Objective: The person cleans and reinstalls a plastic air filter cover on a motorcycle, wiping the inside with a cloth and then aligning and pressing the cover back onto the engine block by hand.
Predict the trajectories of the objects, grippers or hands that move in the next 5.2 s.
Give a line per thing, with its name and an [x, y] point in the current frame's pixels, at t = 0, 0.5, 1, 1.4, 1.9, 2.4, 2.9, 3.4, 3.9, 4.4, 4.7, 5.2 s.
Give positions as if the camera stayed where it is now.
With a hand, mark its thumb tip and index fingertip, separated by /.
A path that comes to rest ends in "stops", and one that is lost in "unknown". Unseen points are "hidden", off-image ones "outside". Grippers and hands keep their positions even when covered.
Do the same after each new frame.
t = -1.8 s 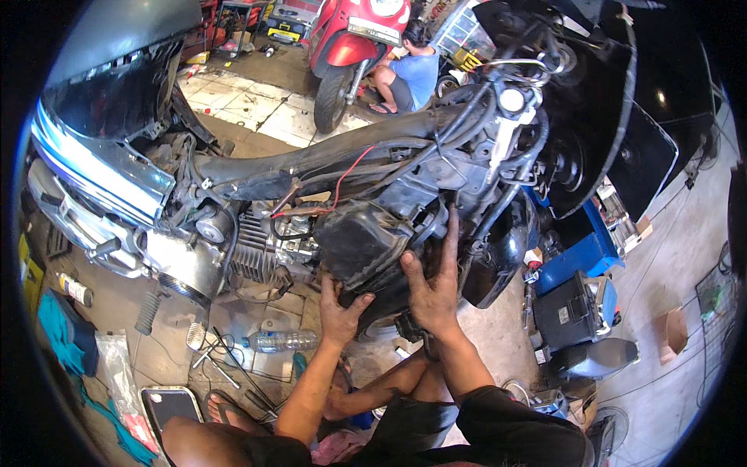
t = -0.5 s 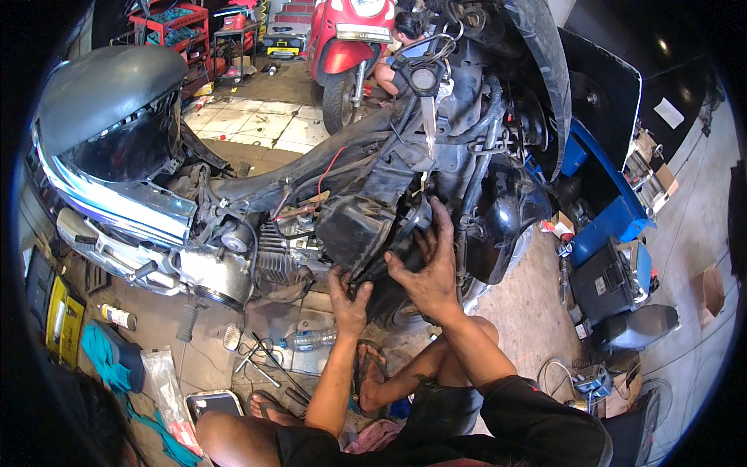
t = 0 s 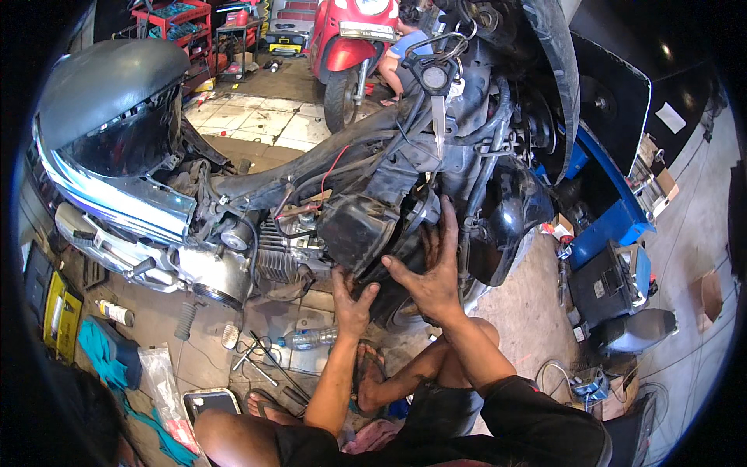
black plastic air filter cover: [397, 244] [395, 244] [397, 242] [398, 242] [399, 242] [395, 237] [387, 233] [383, 235] [394, 233] [403, 244] [408, 242] [409, 239]
left hand: [378, 283]/[352, 257] [376, 283]/[352, 258] [376, 282]/[354, 257] [375, 280]/[353, 261] [381, 279]/[357, 261] [368, 284]/[344, 265] [359, 286]/[346, 266] [362, 277]/[352, 263] [358, 287]/[354, 263] [368, 280]/[364, 259] [369, 278]/[370, 260] [370, 274]/[369, 266]
right hand: [386, 258]/[445, 199] [384, 261]/[438, 200] [386, 256]/[436, 196] [387, 256]/[434, 203] [387, 254]/[445, 197] [382, 258]/[435, 196] [383, 258]/[426, 194] [371, 260]/[427, 204] [374, 276]/[438, 217] [382, 268]/[454, 200] [393, 266]/[459, 193] [399, 262]/[446, 192]

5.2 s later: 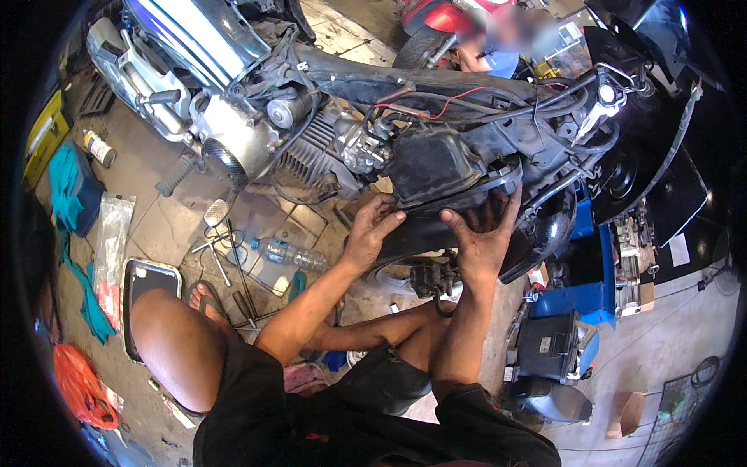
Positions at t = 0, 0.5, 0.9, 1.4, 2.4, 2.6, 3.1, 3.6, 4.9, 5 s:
black plastic air filter cover: [460, 200] [452, 198] [450, 199] [455, 199] [453, 197] [436, 207] [420, 183] [411, 176] [275, 267] [270, 269]
left hand: [402, 214]/[402, 206] [396, 212]/[394, 204] [398, 211]/[394, 206] [398, 213]/[392, 207] [397, 213]/[391, 209] [379, 215]/[375, 207] [360, 209]/[355, 203] [341, 196]/[357, 183] [175, 214]/[221, 222] [172, 214]/[218, 222]
right hand: [444, 215]/[514, 179] [440, 212]/[501, 180] [455, 202]/[499, 182] [468, 204]/[507, 187] [465, 205]/[501, 187] [451, 218]/[489, 197] [419, 240]/[469, 203] [417, 243]/[473, 204] [343, 347]/[312, 343] [343, 346]/[310, 344]

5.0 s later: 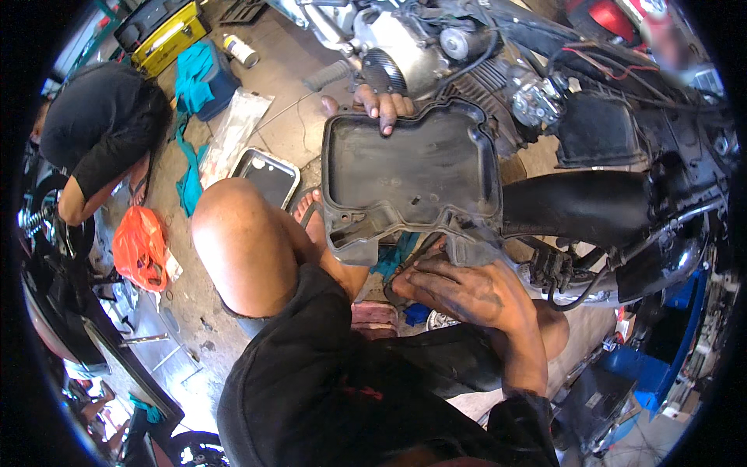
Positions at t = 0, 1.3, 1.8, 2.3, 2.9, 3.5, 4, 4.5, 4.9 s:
black plastic air filter cover: [411, 179] [434, 181] [435, 178] [446, 173] [437, 168] [512, 202] [592, 226] [607, 207] [603, 204]
left hand: [322, 98]/[372, 116] [334, 106]/[375, 115] [333, 104]/[377, 118] [340, 99]/[378, 113] [352, 112]/[381, 120] [364, 167]/[398, 178] [486, 239]/[509, 235] [534, 205]/[544, 193] [533, 219]/[532, 187]
right hand: [447, 291]/[415, 274] [450, 294]/[438, 271] [463, 286]/[444, 261] [469, 288]/[462, 244] [478, 269]/[490, 221] [512, 291]/[616, 261] [601, 279]/[624, 223] [627, 214]/[662, 220] [615, 201]/[657, 216]

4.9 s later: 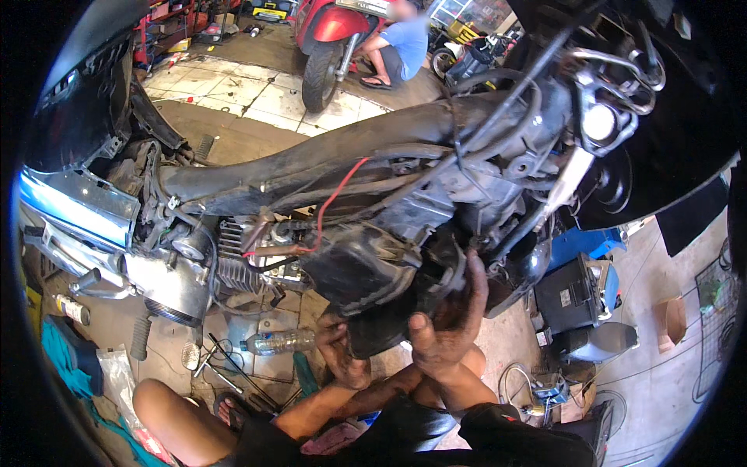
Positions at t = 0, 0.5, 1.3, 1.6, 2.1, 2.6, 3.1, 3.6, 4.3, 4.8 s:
black plastic air filter cover: [406, 299] [392, 280] [397, 262] [393, 263] [395, 255] [388, 253] [382, 252] [390, 254] [390, 265] [392, 269]
left hand: [359, 358]/[339, 323] [337, 319]/[331, 278] [333, 304]/[333, 276] [333, 308]/[325, 269] [343, 310]/[331, 264] [344, 307]/[331, 263] [340, 305]/[328, 265] [340, 314]/[326, 279] [328, 320]/[324, 287] [341, 324]/[310, 299]
right hand: [407, 323]/[471, 252] [397, 286]/[450, 230] [400, 278]/[462, 221] [394, 279]/[453, 225] [388, 275]/[448, 224] [392, 275]/[437, 220] [393, 270]/[430, 215] [392, 278]/[436, 223] [384, 289]/[436, 229] [381, 284]/[436, 216]

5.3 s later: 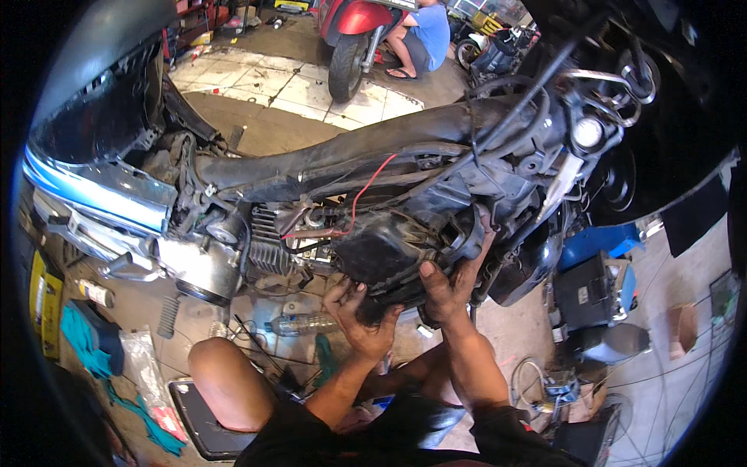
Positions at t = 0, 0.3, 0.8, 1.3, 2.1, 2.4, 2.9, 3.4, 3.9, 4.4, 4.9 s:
black plastic air filter cover: [425, 269] [437, 269] [437, 270] [436, 270] [425, 271] [408, 259] [387, 231] [381, 223] [438, 236] [435, 221] [436, 224]
left hand: [405, 307]/[362, 284] [406, 303]/[375, 289] [405, 298]/[378, 285] [404, 299]/[371, 284] [400, 297]/[335, 265] [382, 296]/[323, 261] [370, 294]/[319, 254] [351, 286]/[329, 259] [443, 247]/[421, 205] stops
right hand: [421, 263]/[474, 208] [429, 264]/[484, 209] [506, 242]/[474, 194] [502, 249]/[476, 197] [471, 276]/[479, 209] [458, 262]/[432, 228] [441, 243]/[427, 212] [452, 240]/[418, 204] [462, 263]/[438, 214] [445, 269]/[426, 231] [448, 261]/[437, 219]

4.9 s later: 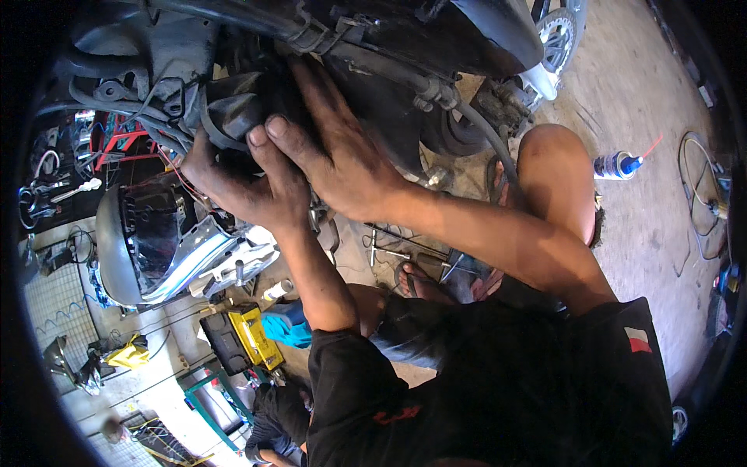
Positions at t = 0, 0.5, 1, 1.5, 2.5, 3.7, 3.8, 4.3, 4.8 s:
black plastic air filter cover: [245, 107] [266, 111] [321, 198] [349, 234] [387, 228] [367, 229] stops
left hand: [259, 120]/[209, 120] [282, 139]/[222, 125] [324, 311]/[282, 265] [367, 234]/[354, 243] [305, 238]/[321, 204] [306, 228]/[318, 200] [307, 228]/[322, 200] [307, 227]/[320, 200] [315, 224]/[323, 206]
right hand: [271, 130]/[304, 62] [301, 169]/[324, 79] [354, 302]/[346, 239] [373, 292]/[354, 220] [386, 161]/[358, 120] [385, 160]/[381, 119] [384, 161]/[379, 120] [377, 164]/[373, 120] [387, 161]/[381, 120]

